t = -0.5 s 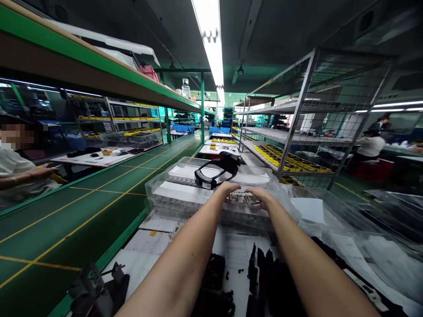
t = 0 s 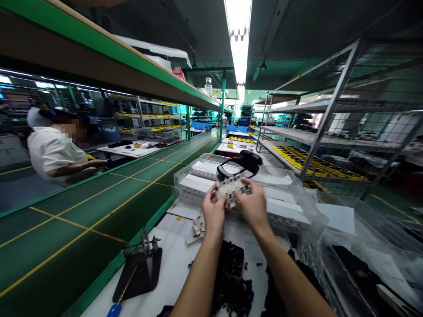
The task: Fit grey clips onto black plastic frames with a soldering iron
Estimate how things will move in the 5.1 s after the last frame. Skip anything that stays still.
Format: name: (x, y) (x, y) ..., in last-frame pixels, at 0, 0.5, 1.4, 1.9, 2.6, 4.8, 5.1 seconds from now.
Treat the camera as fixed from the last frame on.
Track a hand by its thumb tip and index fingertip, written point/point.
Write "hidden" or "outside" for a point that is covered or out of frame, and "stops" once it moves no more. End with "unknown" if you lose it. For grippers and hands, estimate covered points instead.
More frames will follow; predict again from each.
bunch of grey clips: (231, 191) (205, 225) (195, 224) stops
white paper liner strip: (281, 210) (281, 210) (274, 198) (275, 195) (275, 191) (262, 184) (262, 184)
right hand: (237, 191)/(242, 180) (212, 204)/(215, 202) (240, 194)/(241, 193) (236, 189)/(237, 188) (248, 191)/(249, 191) (278, 199)/(281, 198) (279, 198)/(282, 200)

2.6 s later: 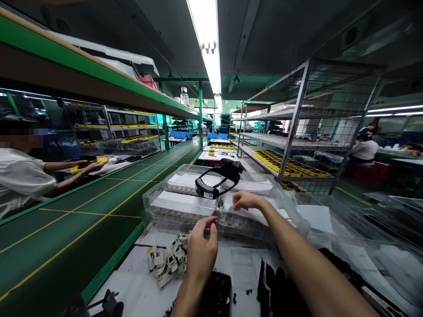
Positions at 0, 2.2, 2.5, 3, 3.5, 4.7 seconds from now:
bunch of grey clips: hidden (266, 211) (269, 212) (269, 210) (266, 207) (187, 247)
white paper liner strip: (258, 206) (244, 199) stops
left hand: (215, 224)/(219, 219) (265, 213)/(262, 210) (267, 210)/(264, 204) (265, 213)/(262, 208) (266, 212)/(265, 207) (182, 228)/(178, 225)
right hand: (231, 206)/(233, 205) (263, 209)/(266, 208) (264, 208)/(266, 210) (263, 212)/(261, 209) (264, 213)/(263, 211) (261, 216)/(261, 215)

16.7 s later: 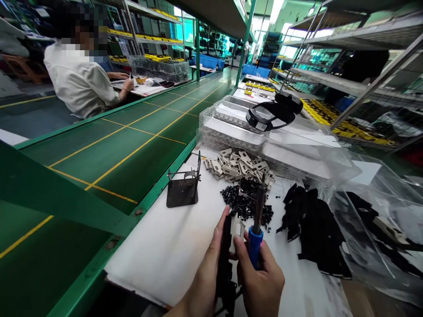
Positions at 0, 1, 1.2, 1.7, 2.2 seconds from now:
blue-handled soldering iron: (256, 232) (249, 253) (255, 252) (275, 252) (283, 260)
black plastic frame: (226, 262) (223, 269) (232, 273) (239, 270) (237, 280)
single grey clip: (237, 233) (233, 245) (239, 246) hidden hidden
left hand: (217, 229)/(226, 211) (230, 242)/(235, 233) (228, 236)/(231, 223) (245, 245)/(241, 232) (243, 250)/(246, 246)
right hand: (238, 239)/(241, 234) (237, 255)/(237, 266) (243, 259)/(241, 264) (257, 263)/(257, 255) (251, 266)/(262, 273)

